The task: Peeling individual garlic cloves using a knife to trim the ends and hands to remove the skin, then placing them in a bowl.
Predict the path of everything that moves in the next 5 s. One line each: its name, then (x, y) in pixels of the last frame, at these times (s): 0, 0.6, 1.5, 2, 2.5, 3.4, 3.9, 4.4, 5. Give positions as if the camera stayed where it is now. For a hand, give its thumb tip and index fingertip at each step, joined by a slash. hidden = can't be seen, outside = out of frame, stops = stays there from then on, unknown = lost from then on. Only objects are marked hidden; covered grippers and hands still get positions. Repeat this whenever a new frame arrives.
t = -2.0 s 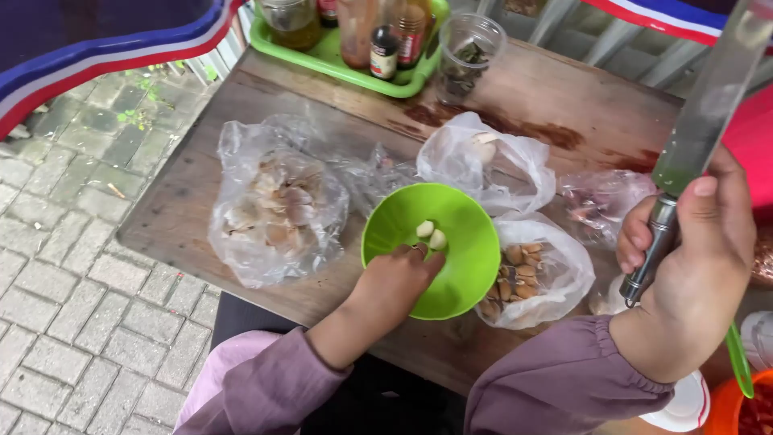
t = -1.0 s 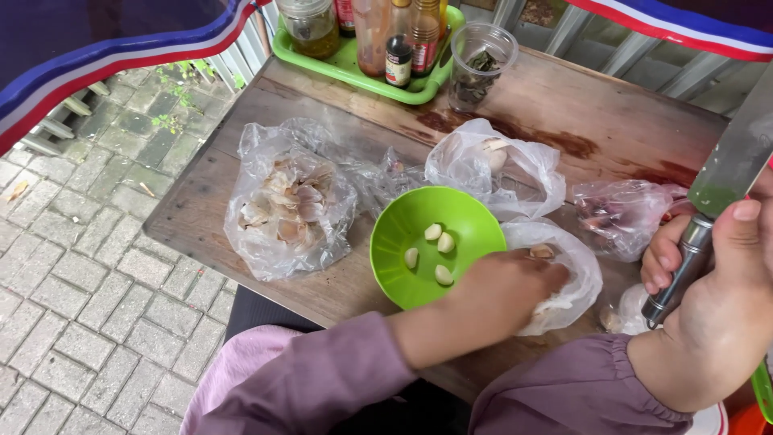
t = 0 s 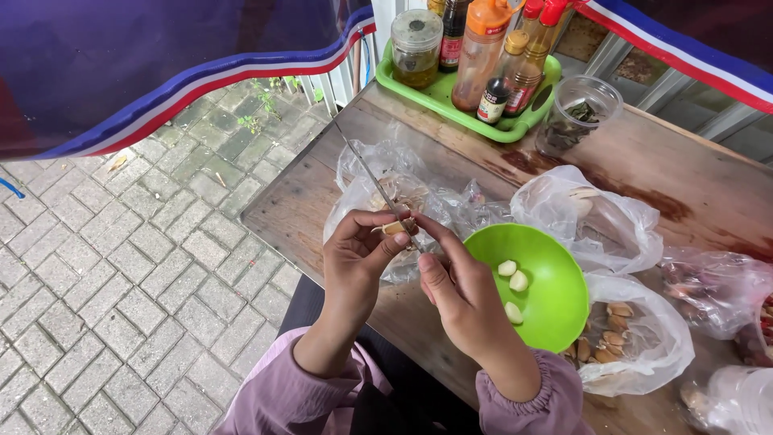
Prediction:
steel kitchen knife with dark handle: (385, 197) (386, 199) (405, 194) (424, 205) (435, 199) (455, 190) (451, 192) (424, 203) (382, 206)
plump garlic clove: (394, 227) (395, 231) (401, 236) (399, 230) (407, 218) (401, 242) (392, 239) (368, 224) (389, 219)
left hand: (405, 237)/(394, 222) (405, 243)/(390, 227) (411, 251)/(402, 241) (391, 230)/(402, 212) (392, 217)/(406, 207) (399, 254)/(409, 219) (392, 243)/(393, 210) (373, 232)/(370, 206) (386, 226)/(386, 207)
right hand: (422, 257)/(410, 216) (424, 258)/(412, 219) (430, 249)/(416, 241) (450, 236)/(415, 240) (456, 224)/(429, 225) (474, 219)/(444, 216) (473, 223)/(443, 229) (451, 229)/(427, 241) (414, 258)/(403, 220)

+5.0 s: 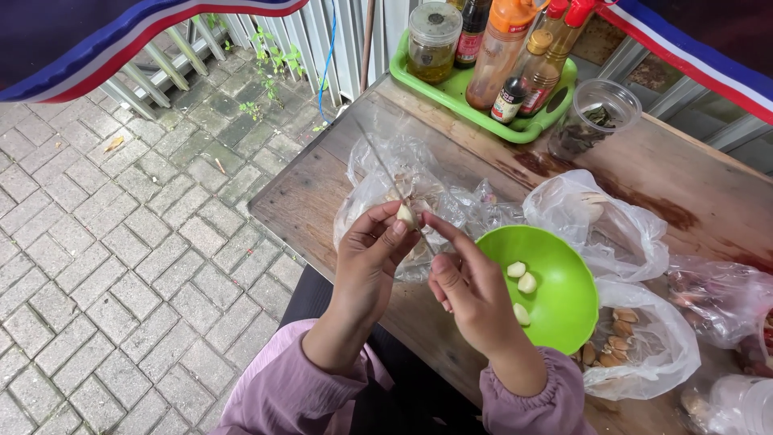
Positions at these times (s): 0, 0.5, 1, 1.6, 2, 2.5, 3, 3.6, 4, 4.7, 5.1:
steel kitchen knife with dark handle: (403, 203) (391, 217) (387, 231) (404, 214) (387, 236) (417, 208) (382, 233) (428, 200) (429, 210) (381, 228) (378, 231)
plump garlic clove: (406, 216) hidden hidden (406, 227) (405, 226) (408, 238) (406, 233) (405, 227) (378, 219) (407, 230) (407, 233)
left hand: (404, 223)/(403, 203) (403, 233)/(405, 216) (398, 238)/(402, 222) (399, 233)/(404, 220) (400, 236)/(410, 221) (393, 233)/(413, 224) (399, 236)/(413, 232) (394, 230)/(411, 207) (367, 224)/(381, 201) (399, 245)/(405, 219) (400, 243)/(399, 227)
right hand: (436, 257)/(424, 218) (422, 269)/(417, 218) (425, 281)/(423, 232) (437, 271)/(422, 226) (424, 284)/(426, 231) (450, 268)/(424, 236) (423, 279)/(422, 232) (454, 252)/(429, 227) (449, 234)/(434, 214) (419, 281)/(421, 230) (417, 283)/(423, 232)

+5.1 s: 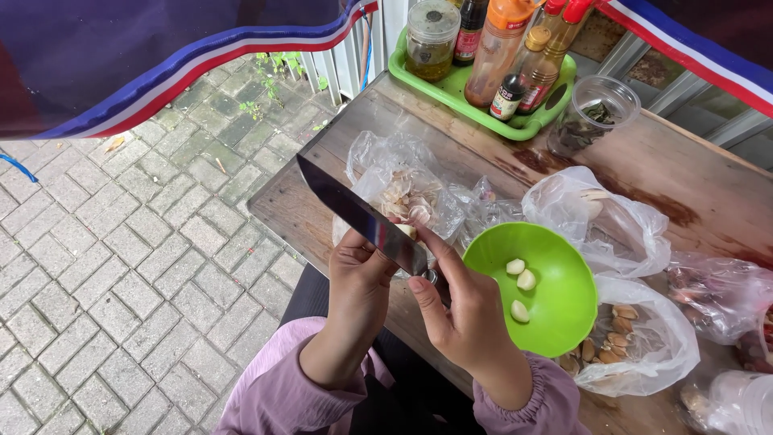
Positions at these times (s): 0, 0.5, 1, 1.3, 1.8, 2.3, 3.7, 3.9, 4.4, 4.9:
steel kitchen knife with dark handle: (377, 228) (395, 217) (418, 210) (412, 199) (431, 195) (384, 222) (393, 209) (395, 209) (375, 233) (375, 233)
plump garlic clove: (406, 231) (400, 243) (383, 224) (376, 223) (381, 228) (394, 234) (377, 232) (384, 234) (396, 236) hidden
left hand: (399, 240)/(398, 224) (409, 251)/(396, 238) (387, 229)/(386, 212) (371, 227)/(376, 205) (376, 230)/(379, 215) (396, 239)/(394, 223) (377, 238)/(374, 223) (386, 237)/(383, 222) (388, 243)/(388, 232) (397, 250)/(393, 251)
right hand: (416, 280)/(422, 230) (429, 274)/(430, 234) (443, 232)/(430, 209) (437, 236)/(436, 203) (457, 237)/(448, 208) (422, 269)/(413, 224) (416, 246)/(426, 232) (424, 255)/(421, 224) (414, 280)/(408, 230) (418, 281)/(418, 237)

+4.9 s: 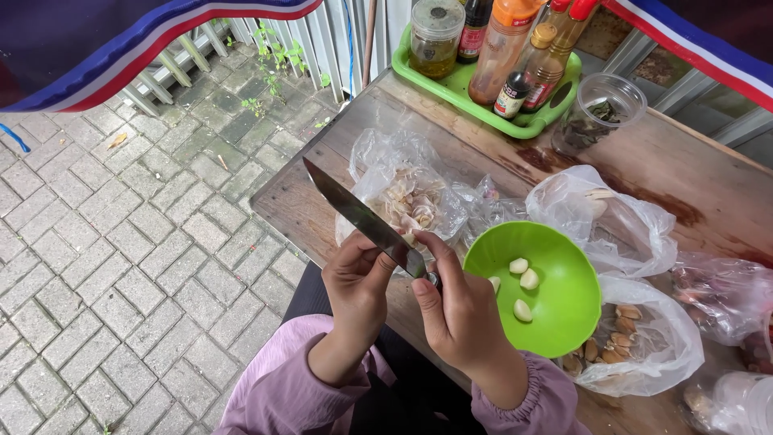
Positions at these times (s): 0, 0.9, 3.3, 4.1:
steel kitchen knife with dark handle: (378, 232) (386, 224) (680, 195) (477, 219)
right hand: (421, 280)/(422, 235) (425, 273)/(423, 241) (691, 226)/(677, 181) (473, 300)/(515, 197)

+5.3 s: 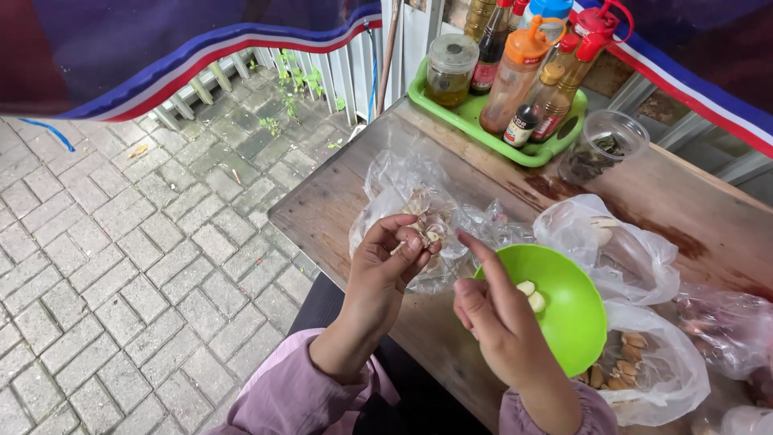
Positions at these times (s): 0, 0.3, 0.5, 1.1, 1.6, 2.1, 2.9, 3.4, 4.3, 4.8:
steel kitchen knife with dark handle: (425, 238) (410, 238) (411, 238) (414, 242) (416, 236) (420, 221) (435, 219) (441, 216) (430, 224) (407, 238)
small thin garlic clove: (411, 237) (415, 242) (420, 248) (425, 262) (425, 264) (427, 262) (429, 256) (423, 259) (415, 253) (426, 260)
left hand: (418, 243)/(415, 222) (418, 249)/(409, 229) (420, 252)/(413, 234) (422, 266)/(422, 265) (417, 266)/(424, 266) (426, 265)/(424, 258) (424, 265)/(425, 247) (418, 266)/(422, 252) (411, 262)/(413, 244) (417, 269)/(420, 257)
right hand: (464, 284)/(457, 236) (446, 290)/(437, 245) (448, 293)/(439, 246) (449, 303)/(437, 259) (451, 296)/(436, 263) (454, 281)/(437, 266) (457, 272)/(434, 256) (462, 267)/(445, 255) (451, 260)/(453, 247) (443, 290)/(435, 258)

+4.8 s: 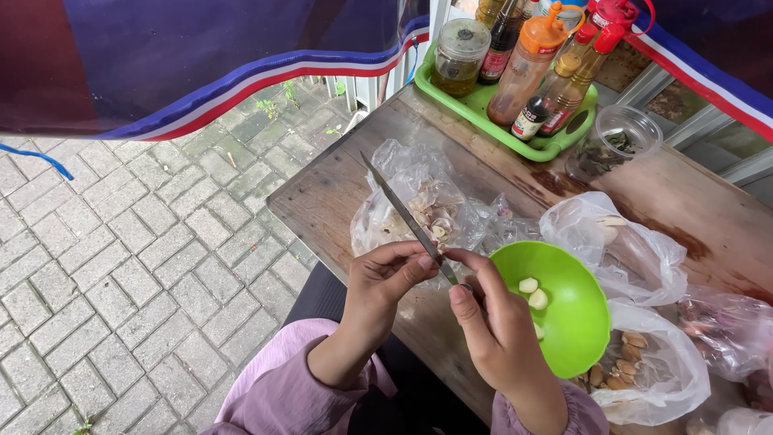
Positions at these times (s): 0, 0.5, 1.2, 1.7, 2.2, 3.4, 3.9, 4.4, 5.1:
steel kitchen knife with dark handle: (418, 232) (419, 245) (416, 246) (427, 235) (424, 234) (464, 224) (447, 219) (446, 215) (404, 247)
small thin garlic clove: (436, 255) (440, 250) hidden hidden (432, 260) (417, 246) (417, 243) (418, 245) (422, 247)
left hand: (427, 263)/(430, 251) (435, 260)/(436, 262) (432, 263)/(431, 264) (424, 266)/(428, 263) (429, 266)/(430, 256) (415, 249)/(419, 238) (413, 242)/(419, 232) (413, 247)/(419, 236) (419, 254)/(424, 239)
right hand: (455, 287)/(446, 253) (458, 300)/(453, 254) (458, 304)/(450, 258) (457, 297)/(441, 260) (453, 290)/(439, 262) (481, 271)/(457, 258) (469, 249)/(458, 241) (465, 252)/(453, 243) (438, 291)/(434, 246)

